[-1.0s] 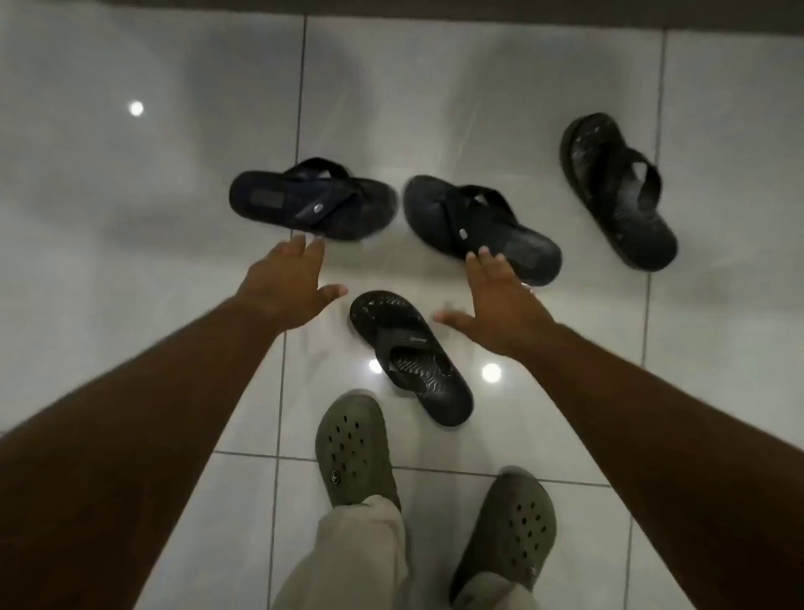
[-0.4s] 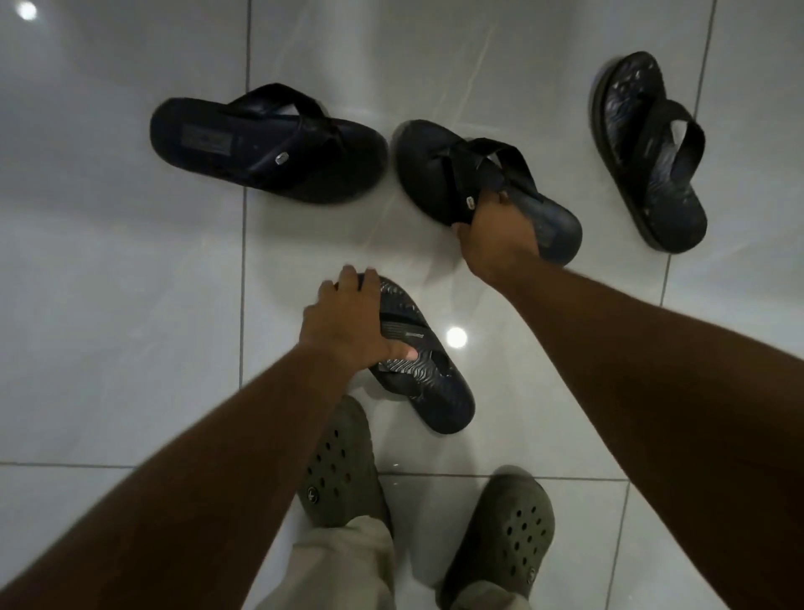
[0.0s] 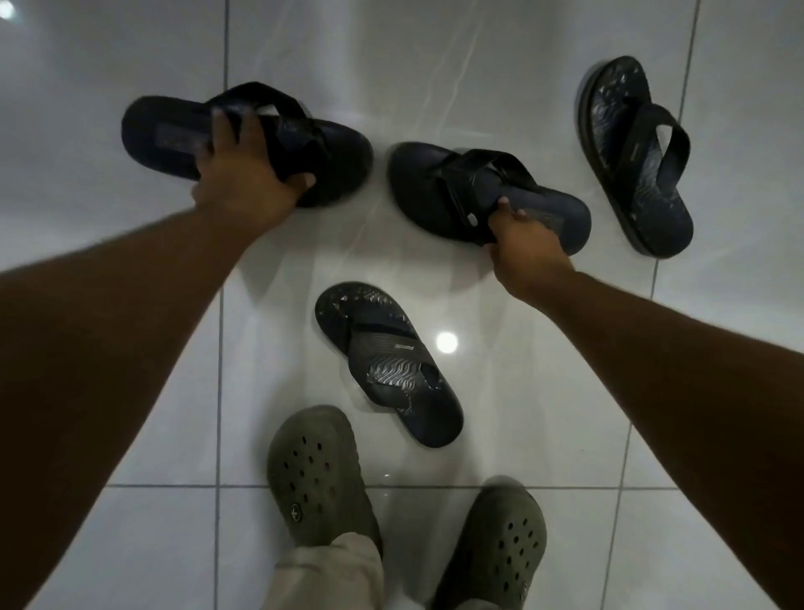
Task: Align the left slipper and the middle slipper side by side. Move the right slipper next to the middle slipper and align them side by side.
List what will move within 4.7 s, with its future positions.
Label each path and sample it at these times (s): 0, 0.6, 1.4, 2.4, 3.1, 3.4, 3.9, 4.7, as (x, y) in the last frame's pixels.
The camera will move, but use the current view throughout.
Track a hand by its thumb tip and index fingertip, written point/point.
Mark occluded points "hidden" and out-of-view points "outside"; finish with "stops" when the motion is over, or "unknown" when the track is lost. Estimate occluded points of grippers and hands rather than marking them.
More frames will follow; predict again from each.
dark navy slipper with metal badge: (247, 147) (296, 206) (284, 215) (300, 219) stops
dark navy slipper with metal badge: (487, 199) (408, 204) (374, 222) stops
black patterned flip-flop: (389, 363) (389, 363) (389, 363) (516, 307) (558, 345) (542, 342) (521, 360) (489, 338)
black patterned flip-flop: (636, 157) (636, 157) (636, 157) (644, 157) (531, 202) (554, 197) (588, 207) (647, 251)
left hand: (310, 179)/(256, 119) (308, 271)/(299, 234) (301, 297)/(289, 229) (526, 323)/(488, 274) (568, 339)/(535, 288) (490, 252)/(524, 193) (535, 327)/(544, 269) (505, 381)/(482, 330)
right hand: (495, 242)/(501, 200) (425, 250)/(408, 224) (381, 291)/(375, 231) (624, 227)/(641, 177) (596, 258)/(585, 201) (521, 395)/(526, 357) (578, 283)/(583, 247) (647, 285)/(640, 261)

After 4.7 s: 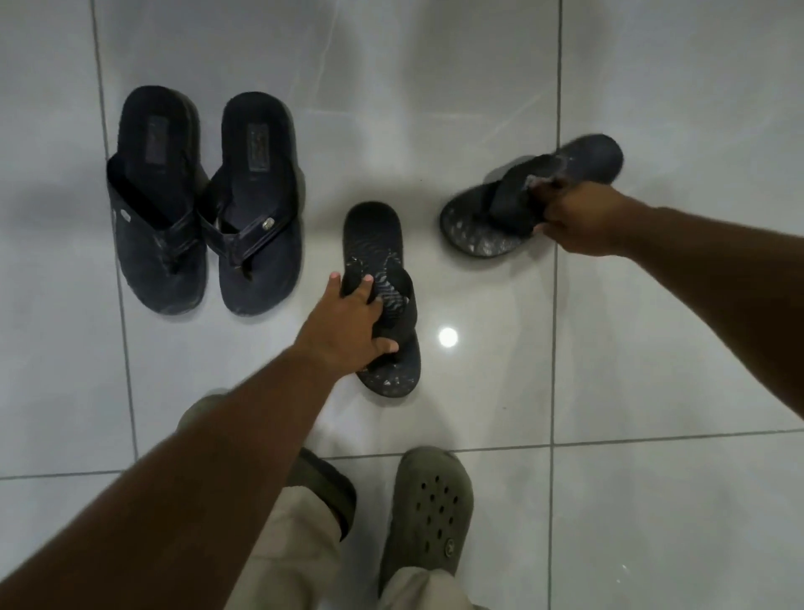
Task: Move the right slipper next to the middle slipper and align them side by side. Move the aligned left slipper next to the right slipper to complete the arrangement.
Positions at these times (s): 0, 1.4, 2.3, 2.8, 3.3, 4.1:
dark navy slipper with metal badge: (158, 200) (158, 200) (158, 200) (158, 200) (141, 192) (11, 232)
dark navy slipper with metal badge: (255, 204) (255, 204) (255, 204) (255, 204) (256, 202) (125, 224)
black patterned flip-flop: (381, 299) (403, 219) (567, 232) (593, 233) (593, 233) hidden
black patterned flip-flop: (530, 195) (472, 216) (653, 230) (717, 218) hidden hidden
left hand: (397, 340)/(380, 294) (417, 255)/(406, 204) (590, 274)/(582, 222) (572, 283)/(557, 210) (183, 244)/(159, 163) (17, 291)/(9, 236)
right hand: (538, 231)/(536, 208) (458, 256)/(460, 208) (628, 266)/(621, 250) (627, 266)/(649, 212) (223, 239)/(243, 172) (56, 266)/(56, 229)

